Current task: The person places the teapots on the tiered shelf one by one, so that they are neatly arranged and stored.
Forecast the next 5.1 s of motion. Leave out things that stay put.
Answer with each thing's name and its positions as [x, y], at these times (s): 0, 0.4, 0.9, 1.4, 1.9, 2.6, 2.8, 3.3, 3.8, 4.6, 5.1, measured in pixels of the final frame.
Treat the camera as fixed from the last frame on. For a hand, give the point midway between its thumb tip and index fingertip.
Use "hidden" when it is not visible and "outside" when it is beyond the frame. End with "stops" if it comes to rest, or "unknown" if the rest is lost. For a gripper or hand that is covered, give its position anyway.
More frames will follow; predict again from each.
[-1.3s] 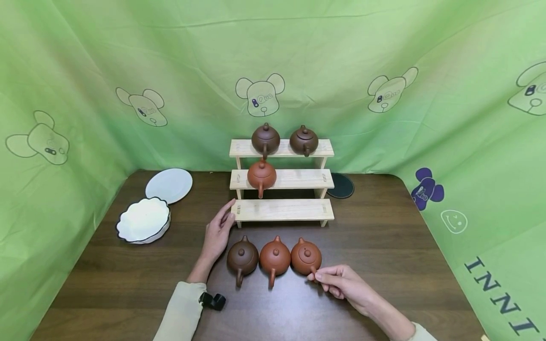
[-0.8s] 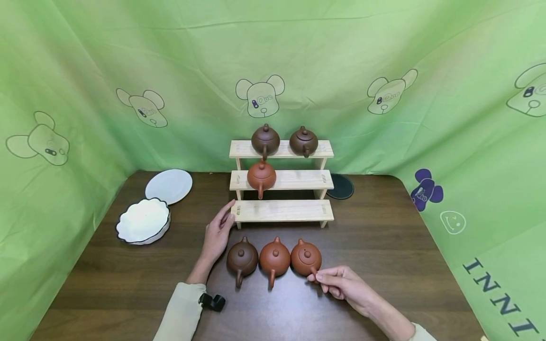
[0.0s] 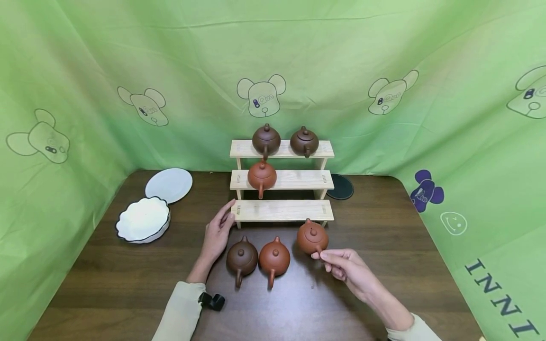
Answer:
red clay teapot: [312, 238] [311, 222] [312, 202] [307, 187] [304, 181] [303, 175] stops
right hand: [321, 260] [319, 241] [319, 219] [312, 202] [309, 194] [307, 184] [307, 184] [308, 184] [315, 188] [317, 203] [313, 222]

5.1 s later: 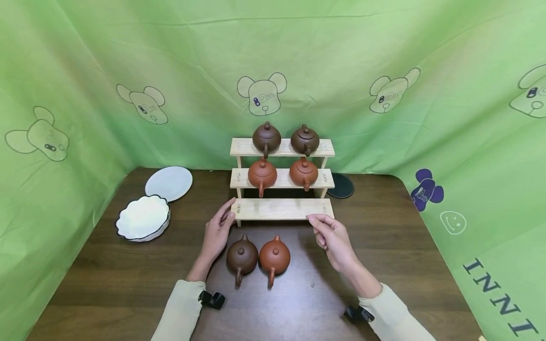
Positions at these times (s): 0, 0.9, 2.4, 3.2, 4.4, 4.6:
red clay teapot: [275, 257] [275, 257] [275, 256] [276, 255] [274, 225] [272, 220]
right hand: [313, 221] [301, 257] [277, 287] [277, 281] [275, 246] [272, 240]

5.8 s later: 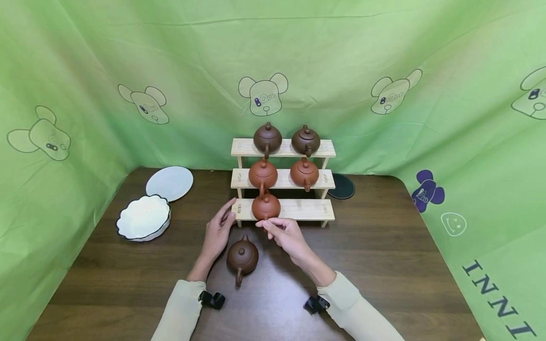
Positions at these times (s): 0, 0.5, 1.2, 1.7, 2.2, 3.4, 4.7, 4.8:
right hand: [263, 225] [264, 226] [278, 229] [284, 242] [277, 259] [246, 287] stops

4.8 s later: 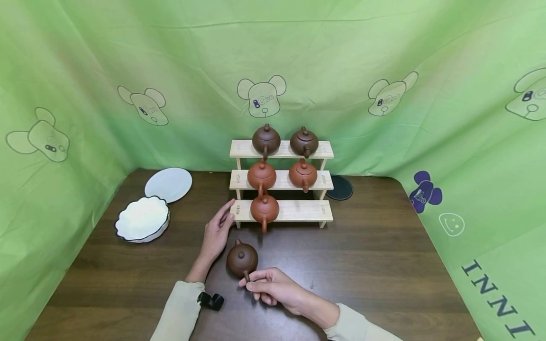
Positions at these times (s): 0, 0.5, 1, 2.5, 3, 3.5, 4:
dark brown clay teapot: [242, 260] [244, 260] [256, 254] [297, 243] [303, 227] [304, 215] [303, 209]
right hand: [245, 290] [250, 283] [260, 278] [300, 265] [305, 246] [304, 233] [303, 226]

